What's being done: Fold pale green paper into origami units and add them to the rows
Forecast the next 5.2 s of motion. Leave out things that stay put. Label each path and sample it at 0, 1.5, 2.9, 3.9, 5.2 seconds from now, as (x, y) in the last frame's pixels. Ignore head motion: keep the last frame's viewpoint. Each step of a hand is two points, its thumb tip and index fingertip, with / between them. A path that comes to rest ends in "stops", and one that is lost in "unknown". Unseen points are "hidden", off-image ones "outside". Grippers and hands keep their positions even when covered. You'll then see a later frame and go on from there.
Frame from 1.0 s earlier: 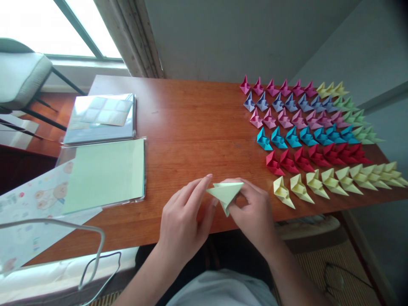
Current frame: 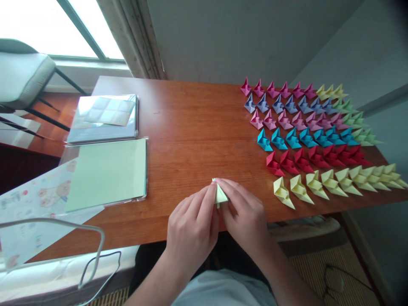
pale green folded origami paper: (221, 196) (220, 193) (219, 199) (219, 200) (229, 193)
left hand: (212, 205)/(218, 186) (208, 202)/(217, 181) (227, 206)/(227, 199) (227, 205)/(223, 206) (227, 204)/(222, 207)
right hand: (225, 196)/(214, 183) (226, 188)/(221, 172) (226, 200)/(222, 189) (237, 183)/(229, 179) (235, 183)/(233, 181)

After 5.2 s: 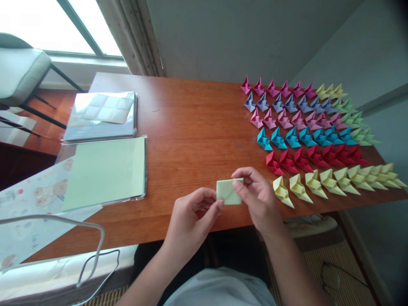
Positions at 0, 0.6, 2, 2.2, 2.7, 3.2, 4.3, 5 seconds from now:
pale green folded origami paper: (229, 192) (231, 198) (223, 191) (222, 192) (226, 196) (222, 199) (222, 196) (219, 196)
left hand: (227, 204)/(222, 206) (226, 207)/(224, 210) (228, 203)/(224, 211) (229, 202)/(225, 211) (228, 200)/(226, 215) (216, 190)/(215, 209) (229, 201)/(225, 206) (220, 199)/(216, 204)
right hand: (235, 182)/(233, 180) (221, 188)/(223, 196) (231, 179)/(227, 186) (231, 179)/(228, 188) (229, 182)/(229, 191) (225, 184)/(225, 192) (226, 181)/(224, 188) (222, 182)/(218, 188)

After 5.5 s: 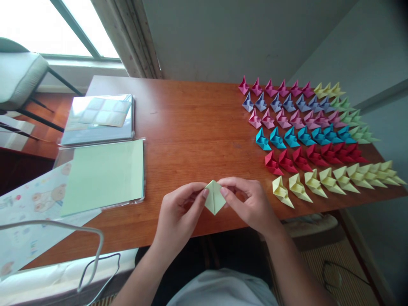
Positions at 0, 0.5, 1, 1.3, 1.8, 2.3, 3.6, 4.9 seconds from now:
left hand: (210, 195)/(213, 192) (205, 190)/(207, 179) (208, 197)/(213, 195) (205, 196)/(214, 191) (206, 196)/(213, 195) (206, 196)/(207, 196) (208, 190)/(210, 193) (205, 185)/(207, 181)
right hand: (221, 190)/(215, 190) (216, 181)/(211, 184) (220, 195)/(214, 193) (216, 205)/(213, 195) (217, 198)/(212, 194) (216, 193)/(210, 195) (217, 192)/(213, 191) (215, 181)/(216, 185)

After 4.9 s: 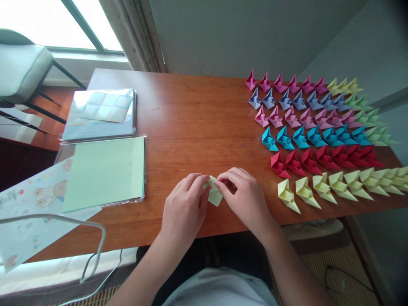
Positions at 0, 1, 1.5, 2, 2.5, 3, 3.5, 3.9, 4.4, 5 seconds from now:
left hand: (206, 186)/(209, 182) (207, 186)/(210, 185) (207, 186)/(209, 185) (205, 188)/(211, 184) (204, 191)/(211, 184) (207, 189)/(212, 186) (206, 188)/(211, 186) (205, 187)/(211, 184) (223, 219)/(223, 192) (230, 224)/(220, 194)
right hand: (217, 182)/(218, 186) (215, 181)/(213, 182) (213, 179)/(211, 180) (214, 181)/(213, 184) (215, 183)/(216, 186) (215, 181)/(215, 186) (214, 182)/(214, 187) (214, 180)/(215, 184) stops

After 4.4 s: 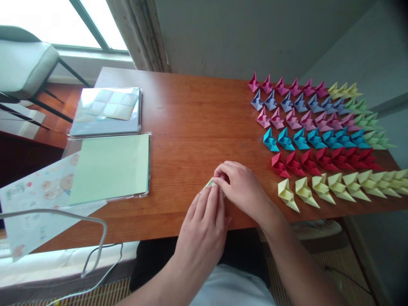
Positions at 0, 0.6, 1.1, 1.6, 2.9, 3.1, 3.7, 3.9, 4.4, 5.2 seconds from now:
left hand: (224, 215)/(224, 189) (231, 220)/(222, 191) (226, 223)/(223, 198) (233, 229)/(230, 198) (230, 227)/(222, 196) (231, 230)/(223, 196) (226, 231)/(218, 201) (222, 235)/(217, 202) (236, 240)/(231, 200) (215, 211)/(218, 191)
right hand: (218, 178)/(218, 182) (216, 177)/(218, 181) (215, 177)/(220, 180) (215, 177)/(220, 181) (214, 177)/(220, 181) (214, 177)/(220, 181) (215, 177)/(220, 180) (215, 177)/(220, 181) (214, 176)/(220, 181) (225, 190)/(227, 191)

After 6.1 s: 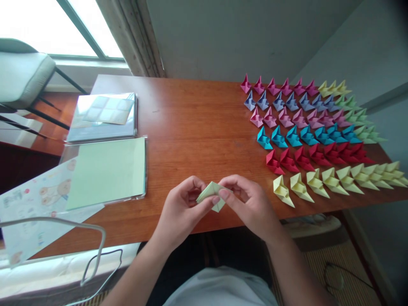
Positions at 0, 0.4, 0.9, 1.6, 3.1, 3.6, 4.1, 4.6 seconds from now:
pale green folded origami paper: (213, 194) (221, 202) (218, 190) (211, 189) (210, 185) (212, 185) (210, 187) (215, 183)
left hand: (220, 197)/(207, 198) (226, 212)/(226, 211) (216, 197)/(222, 196) (203, 196)/(211, 189) (204, 187)/(206, 179) (202, 187)/(208, 182) (203, 190)/(208, 181) (206, 191)/(205, 190)
right hand: (219, 192)/(217, 190) (221, 190)/(221, 195) (223, 187)/(220, 187) (221, 197)/(211, 195) (216, 184)/(219, 186) (217, 186)/(217, 184) (215, 188)/(216, 190) (216, 185)/(222, 170)

